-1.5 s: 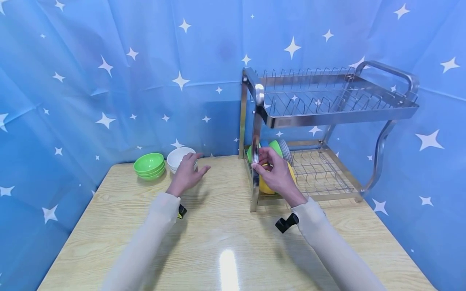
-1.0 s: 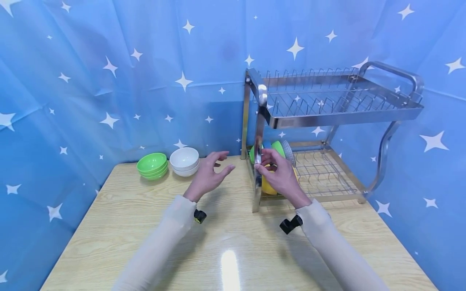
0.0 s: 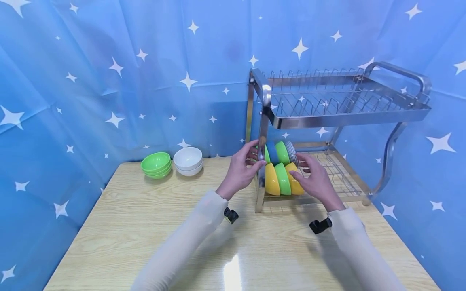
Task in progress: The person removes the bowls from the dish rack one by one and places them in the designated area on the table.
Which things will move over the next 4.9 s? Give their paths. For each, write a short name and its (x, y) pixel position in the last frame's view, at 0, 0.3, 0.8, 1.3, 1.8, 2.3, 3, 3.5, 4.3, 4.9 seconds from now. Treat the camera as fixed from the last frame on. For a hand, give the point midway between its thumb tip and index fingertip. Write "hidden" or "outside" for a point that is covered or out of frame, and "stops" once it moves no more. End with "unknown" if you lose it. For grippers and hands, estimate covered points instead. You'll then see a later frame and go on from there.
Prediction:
yellow plastic bowl: (295, 179) (295, 178) (296, 179) (296, 175) (298, 170) (297, 164) (291, 167) (282, 169) (252, 181) (240, 180)
left hand: (269, 152) (269, 152) (270, 154) (270, 154) (270, 154) (270, 155) (266, 153) (259, 161) (251, 199) (241, 197)
right hand: (299, 162) (302, 170) (302, 178) (308, 173) (314, 169) (312, 167) (310, 174) (301, 183) (271, 196) (261, 190)

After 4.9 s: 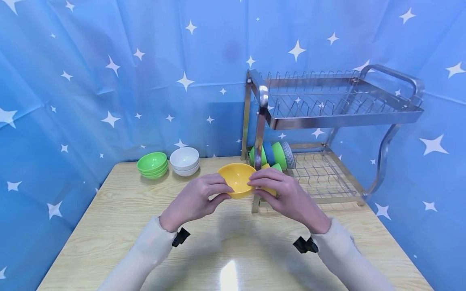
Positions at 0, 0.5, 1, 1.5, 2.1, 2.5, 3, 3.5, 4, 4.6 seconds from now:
yellow plastic bowl: (237, 179) (213, 170) (196, 172) (190, 182) (187, 186) stops
left hand: (238, 197) (218, 186) (203, 187) (196, 195) (193, 200) (192, 202) (199, 192) (215, 178) (242, 166) (265, 149)
right hand: (258, 190) (265, 167) (265, 155) (264, 155) (264, 156) (264, 156) (263, 156) (264, 157) (268, 157) (284, 166)

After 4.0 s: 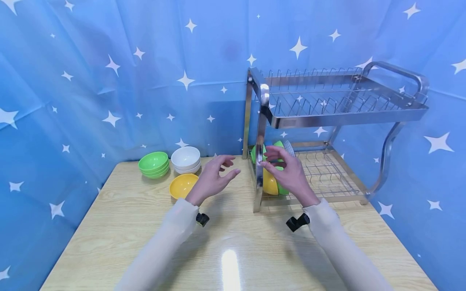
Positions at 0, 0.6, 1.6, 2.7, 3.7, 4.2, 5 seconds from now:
green plastic bowl: (282, 186) (282, 186) (282, 179) (279, 169) (273, 171) (269, 173) (253, 185)
left hand: (243, 165) (266, 148) (269, 154) (269, 155) (269, 154) (259, 158) (252, 197)
right hand: (269, 156) (286, 165) (290, 177) (302, 169) (306, 172) (303, 178) (279, 197)

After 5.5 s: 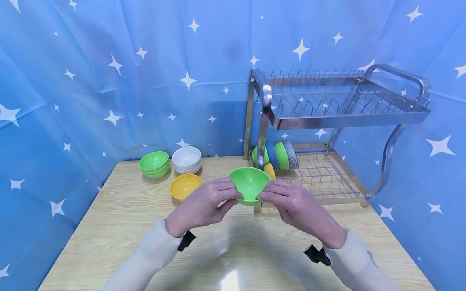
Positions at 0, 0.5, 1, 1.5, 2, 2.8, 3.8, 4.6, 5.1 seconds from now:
green plastic bowl: (249, 185) (232, 173) (202, 152) (172, 143) (155, 147) (155, 158) stops
left hand: (246, 202) (230, 190) (205, 167) (177, 153) (164, 154) (164, 165) (173, 157) (207, 156) (231, 157)
right hand: (270, 199) (265, 181) (270, 160) (267, 156) (267, 158) stops

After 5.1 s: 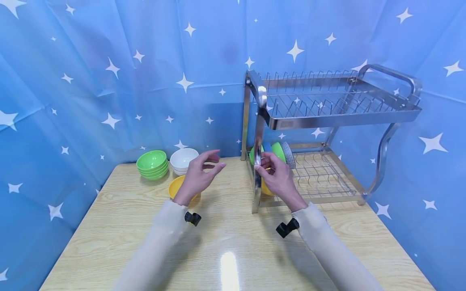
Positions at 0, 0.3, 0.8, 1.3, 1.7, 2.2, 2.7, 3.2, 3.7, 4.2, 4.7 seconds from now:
yellow plastic bowl: (267, 186) (267, 186) (267, 186) (267, 186) (268, 180) (268, 180) (269, 180) (270, 177) (272, 170) (275, 164) (279, 162)
left hand: (228, 158) (242, 157) (263, 152) (265, 152) (265, 153) (264, 153) (264, 154) (264, 155) (264, 156) (264, 156) (261, 150)
right hand: (263, 161) (263, 161) (266, 161) (279, 167) (277, 177) (275, 182) (279, 178) (281, 176) (286, 171) (289, 168) (293, 169)

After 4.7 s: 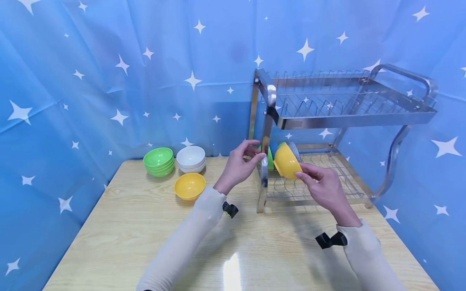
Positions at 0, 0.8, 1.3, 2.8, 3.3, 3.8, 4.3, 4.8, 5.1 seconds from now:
yellow plastic bowl: (288, 162) (271, 172) (258, 179) (206, 160) (188, 167) (188, 174) (191, 180) stops
left hand: (268, 149) (261, 168) (252, 194) (210, 175) (197, 180) (197, 188) (201, 192) stops
right hand: (301, 170) (290, 187) (278, 193) (277, 157) (272, 153) (270, 156) stops

